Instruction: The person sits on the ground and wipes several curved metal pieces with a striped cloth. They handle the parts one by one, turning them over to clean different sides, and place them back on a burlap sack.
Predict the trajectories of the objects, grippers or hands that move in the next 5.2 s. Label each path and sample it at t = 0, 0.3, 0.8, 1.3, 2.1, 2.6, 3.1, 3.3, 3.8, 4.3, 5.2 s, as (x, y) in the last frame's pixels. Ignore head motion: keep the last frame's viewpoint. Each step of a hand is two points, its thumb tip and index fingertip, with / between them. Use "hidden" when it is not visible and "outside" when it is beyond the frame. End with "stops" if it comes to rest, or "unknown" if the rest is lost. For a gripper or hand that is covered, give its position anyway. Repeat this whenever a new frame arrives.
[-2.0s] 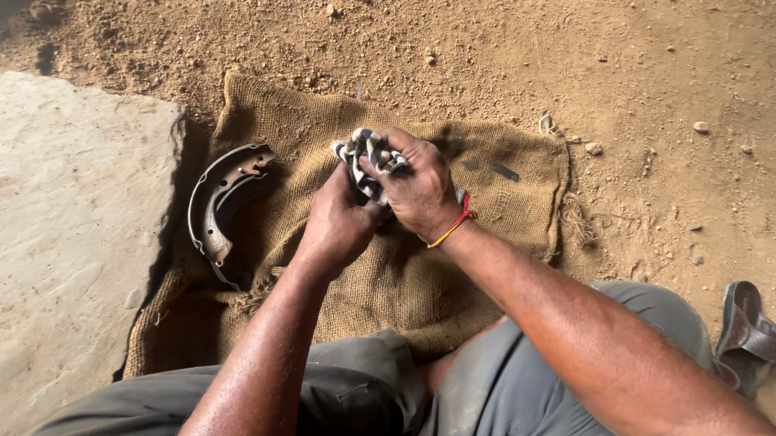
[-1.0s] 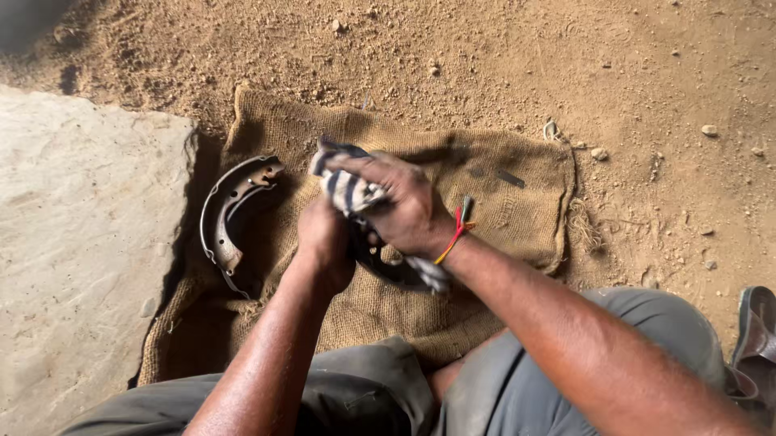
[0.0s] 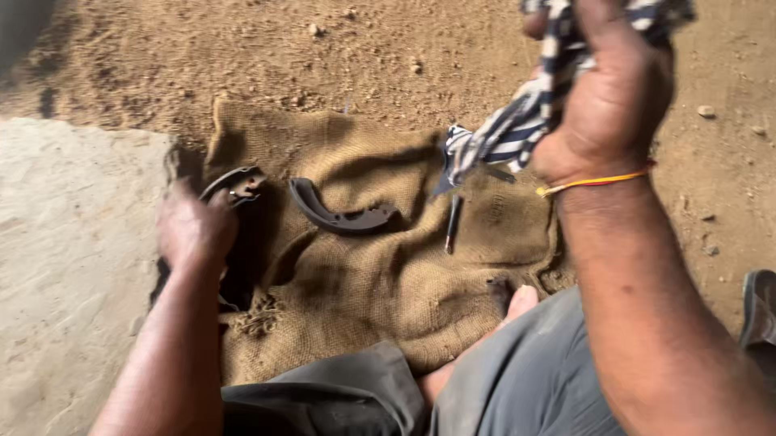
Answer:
navy and white striped cloth: (540, 97) (506, 100) (443, 117) (301, 216) (358, 196) (345, 175) (366, 134) (358, 169) (324, 151) (304, 193) (342, 186)
curved brake shoe with lever: (224, 188) (228, 198) (226, 183) (261, 165) (334, 243) (322, 239) (317, 218) (324, 225) (329, 237) (319, 164) (302, 209)
left hand: (226, 195)/(192, 190) (217, 215)/(203, 206) (216, 169)/(209, 162) (237, 165)/(268, 165) (323, 182)/(335, 197) (320, 184)/(334, 199) (302, 175)/(320, 193) (319, 182)/(334, 193) (314, 181)/(335, 188) (256, 156)/(311, 173) (292, 164)/(298, 158)
right hand: outside (527, 11)/(514, 19) (488, 43)/(442, 62) (286, 275)/(309, 271) (380, 174)/(360, 178) (373, 187)/(349, 187) (383, 151)/(358, 152) (387, 176)/(373, 172) (342, 189)/(333, 170) (313, 226)/(305, 212) (371, 211)/(371, 208)

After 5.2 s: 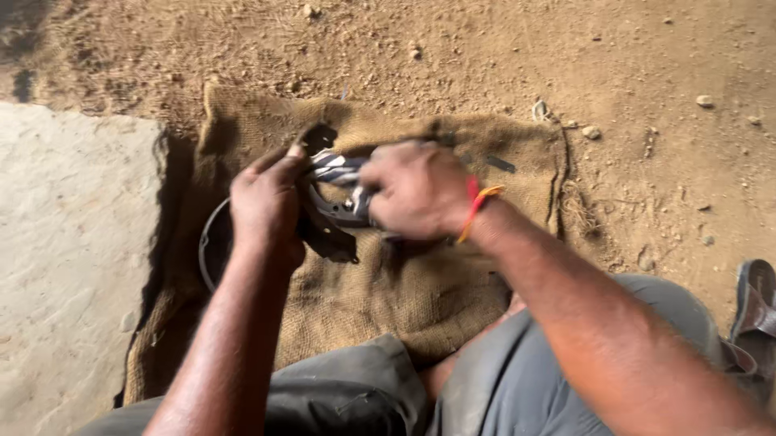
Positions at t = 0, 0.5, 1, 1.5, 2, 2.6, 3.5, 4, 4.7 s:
navy and white striped cloth: (346, 176) (359, 217) (321, 195) (321, 209) (362, 129) (332, 220) (323, 214) (356, 176) (334, 213)
curved brake shoe with lever: (306, 200) (274, 191) (277, 162) (267, 160) (343, 188) (297, 170) (277, 169) (342, 190) (283, 157)
left hand: (294, 152)/(299, 147) (253, 149)/(263, 149) (251, 144)/(271, 154) (254, 152)/(272, 163) (335, 179)/(358, 177) (279, 153)/(297, 159) (255, 149)/(276, 154) (327, 174)/(345, 176) (273, 154)/(292, 145)
right hand: (376, 201)/(375, 199) (360, 256)/(359, 248) (328, 225)/(325, 206) (330, 202)/(312, 204) (370, 158)/(349, 127) (342, 219)/(327, 225) (331, 230)/(318, 227) (354, 175)/(354, 174) (326, 199)/(315, 193)

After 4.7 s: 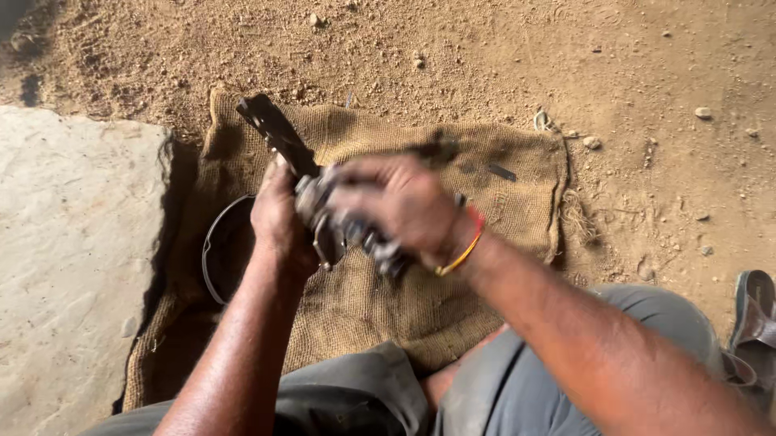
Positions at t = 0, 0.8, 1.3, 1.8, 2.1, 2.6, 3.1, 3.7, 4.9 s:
navy and white striped cloth: (343, 220) (392, 206) (347, 219) (355, 205) (370, 186) (384, 199) (384, 186) (390, 189) (415, 191)
curved brake shoe with lever: (291, 163) (298, 173) (313, 170) (329, 175) (358, 227) (358, 220) (364, 228) (357, 181) (389, 205)
left hand: (281, 160)/(301, 151) (269, 150)/(284, 157) (291, 155)/(305, 161) (304, 161)/(328, 182) (338, 170)/(359, 186) (342, 172)/(361, 193) (348, 165)/(366, 182) (370, 195)/(353, 176) (387, 215)/(379, 204)
right hand: (335, 207)/(325, 201) (389, 136)/(386, 171) (343, 216)/(354, 220) (342, 199)/(335, 189) (372, 184)/(364, 172) (397, 171)/(388, 167) (372, 150)/(377, 140) (388, 126)/(375, 151) (413, 125)/(412, 147)

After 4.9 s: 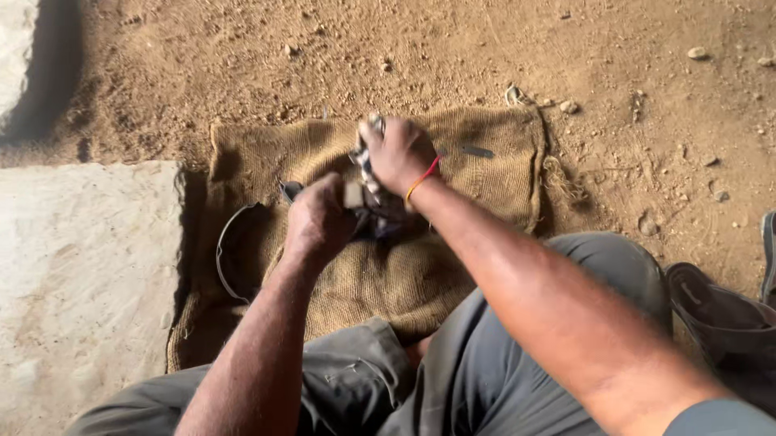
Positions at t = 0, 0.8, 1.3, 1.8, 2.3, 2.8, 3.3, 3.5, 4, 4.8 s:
navy and white striped cloth: (375, 179) (367, 203) (342, 182) (372, 173) (347, 206) (385, 202) (358, 211) (360, 209) (353, 177) (383, 207)
curved brake shoe with lever: (354, 195) (348, 203) (358, 208) (368, 213) (329, 192) (356, 205) (324, 188) (327, 188) (350, 202) (363, 208)
left hand: (353, 203)/(345, 195) (362, 203)/(344, 197) (374, 214)/(354, 194) (378, 227)/(352, 212) (350, 194)/(335, 181) (368, 218)/(342, 209) (343, 202)/(329, 189) (346, 202)/(331, 183) (357, 207)/(347, 203) (382, 225)/(354, 212)
right hand: (359, 122)/(366, 141) (353, 159)/(355, 176) (339, 178)/(349, 169) (375, 150)/(376, 137) (321, 176)/(324, 169) (373, 148)/(377, 152) (331, 188)/(325, 174) (338, 168)/(342, 169) (343, 150)/(344, 162) (370, 154)/(375, 154)

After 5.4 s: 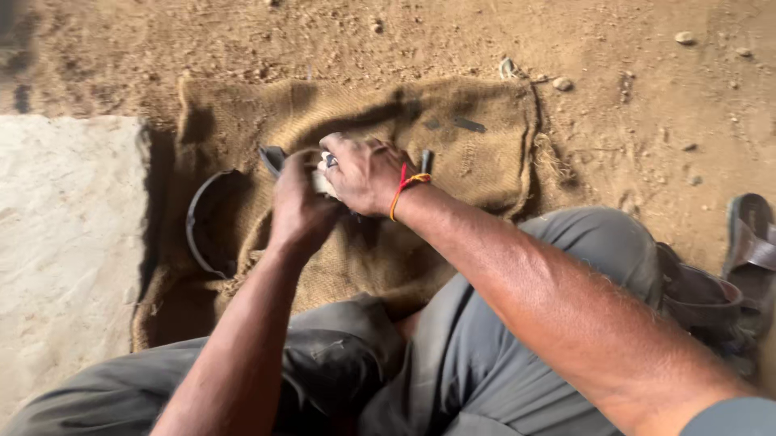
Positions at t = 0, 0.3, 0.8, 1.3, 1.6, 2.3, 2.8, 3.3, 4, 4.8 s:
navy and white striped cloth: (330, 162) (342, 167) (311, 198) (268, 166) (310, 134) (306, 147) (269, 165) (313, 144) (308, 140) (316, 140)
curved brake shoe with lever: (323, 183) (325, 186) (279, 187) (259, 175) (259, 170) (259, 159) (259, 151) hidden hidden hidden
left hand: (351, 197)/(320, 156) (319, 195)/(308, 187) (245, 160)/(282, 156) (209, 135)/(291, 124) (289, 151)/(344, 160) (309, 154)/(342, 173) (237, 135)/(317, 134) (327, 162)/(337, 175) (312, 147)/(338, 165) (335, 160)/(343, 178)
right hand: (321, 164)/(322, 142) (333, 163)/(344, 167) (287, 178)/(303, 181) (264, 167)/(249, 132) (295, 142)/(293, 128) (299, 140)/(290, 120) (296, 178)/(248, 133) (304, 130)/(292, 114) (296, 123)/(288, 95) (307, 110)/(297, 114)

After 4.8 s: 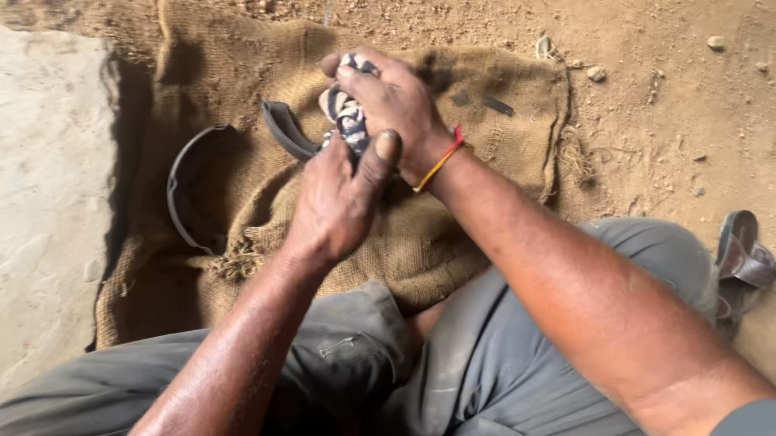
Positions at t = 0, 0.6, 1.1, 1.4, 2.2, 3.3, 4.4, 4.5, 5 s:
navy and white striped cloth: (348, 109) (297, 103) (370, 120) (326, 129) (419, 88) (349, 131) (337, 148) (341, 149) (383, 146)
curved brake shoe with lever: hidden hidden (311, 157) (346, 238) (339, 239) (302, 137) hidden hidden (358, 165)
left hand: (387, 142)/(372, 158) (246, 99)/(315, 89) (239, 98)/(297, 84) (275, 106)/(308, 114) (367, 261)/(366, 265) (295, 145)/(286, 113) (316, 160)/(301, 128) (325, 162)/(311, 128) (372, 198)/(354, 169)
right hand: (345, 70)/(325, 72) (286, 133)/(287, 83) (387, 50)/(359, 62) (319, 134)/(319, 119) outside (324, 105)/(320, 103) (323, 131)/(305, 112) (323, 130)/(311, 115) (367, 97)/(361, 105)

